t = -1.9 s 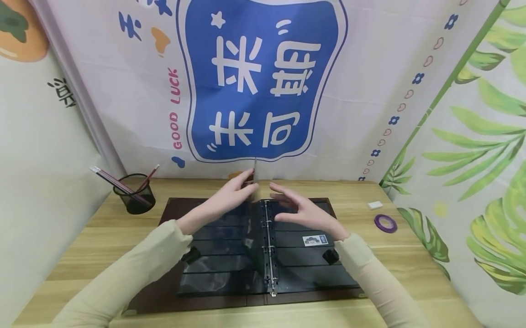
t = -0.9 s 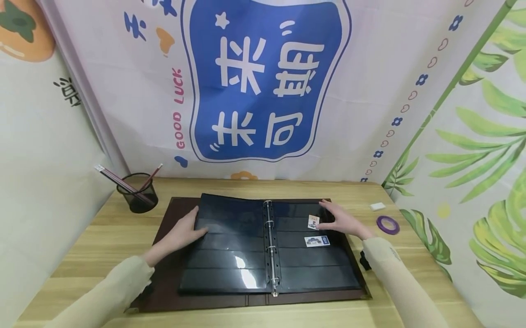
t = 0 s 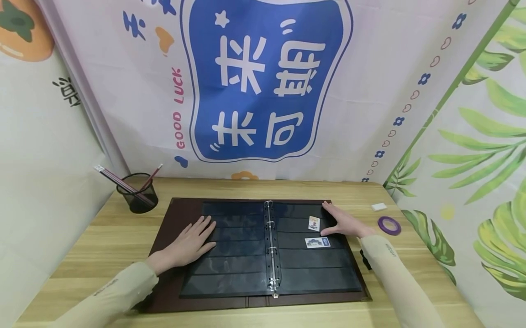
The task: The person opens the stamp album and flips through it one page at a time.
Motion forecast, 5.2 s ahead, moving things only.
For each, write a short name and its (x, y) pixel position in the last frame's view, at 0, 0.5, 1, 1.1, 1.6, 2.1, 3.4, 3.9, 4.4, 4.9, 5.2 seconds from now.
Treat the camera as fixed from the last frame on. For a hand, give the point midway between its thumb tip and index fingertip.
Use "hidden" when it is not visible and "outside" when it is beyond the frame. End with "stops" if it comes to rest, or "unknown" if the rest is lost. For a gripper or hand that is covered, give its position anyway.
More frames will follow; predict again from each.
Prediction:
black album page with two white stamps: (312, 247) (312, 247) (312, 247) (312, 247) (313, 246) (313, 246) (315, 240) (313, 230) (306, 224) (299, 222) (300, 224)
right hand: (314, 217) (313, 217) (314, 216) (314, 216) (314, 217) (316, 215) (330, 209) (322, 190) (311, 179) (302, 177) (302, 178)

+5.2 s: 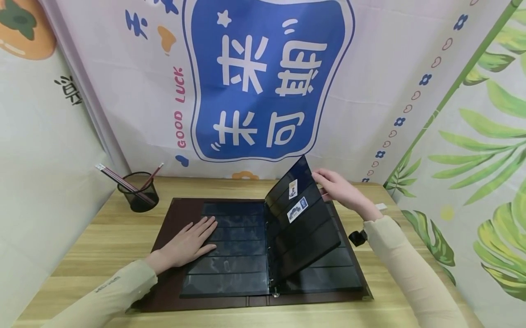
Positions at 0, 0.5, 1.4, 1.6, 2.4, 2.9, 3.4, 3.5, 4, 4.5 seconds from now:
black album page with two white stamps: (301, 223) (290, 223) (277, 224) (271, 225) (229, 241) (231, 247) stops
right hand: (303, 178) (299, 187) (280, 191) (278, 193) (309, 208) (316, 217) stops

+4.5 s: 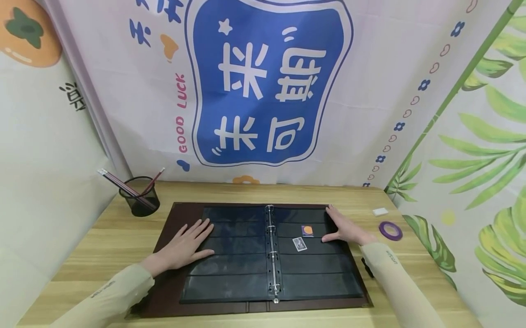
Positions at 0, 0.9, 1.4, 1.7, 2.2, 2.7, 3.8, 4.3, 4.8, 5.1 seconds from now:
black album page with orange stamp: (314, 252) (314, 251) (314, 251) (315, 250) (316, 244) (312, 236) (312, 237) (307, 232) (299, 226) (296, 226)
right hand: (316, 222) (314, 222) (320, 216) (327, 220) (329, 210) (321, 195) (325, 202) (313, 189) (304, 180) (298, 179)

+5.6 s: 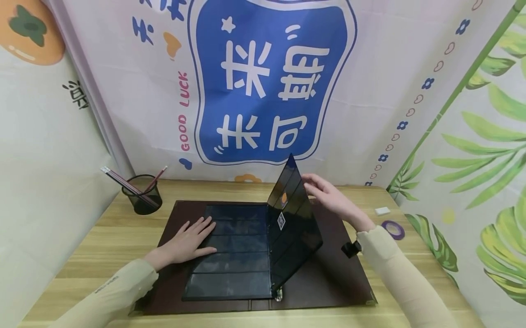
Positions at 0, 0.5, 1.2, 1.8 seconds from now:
black album page with orange stamp: (292, 226) (285, 227) (267, 229) (232, 239)
left hand: (209, 235) (249, 192) (259, 176) (206, 198)
right hand: (294, 181) (286, 192) (276, 199) (297, 227)

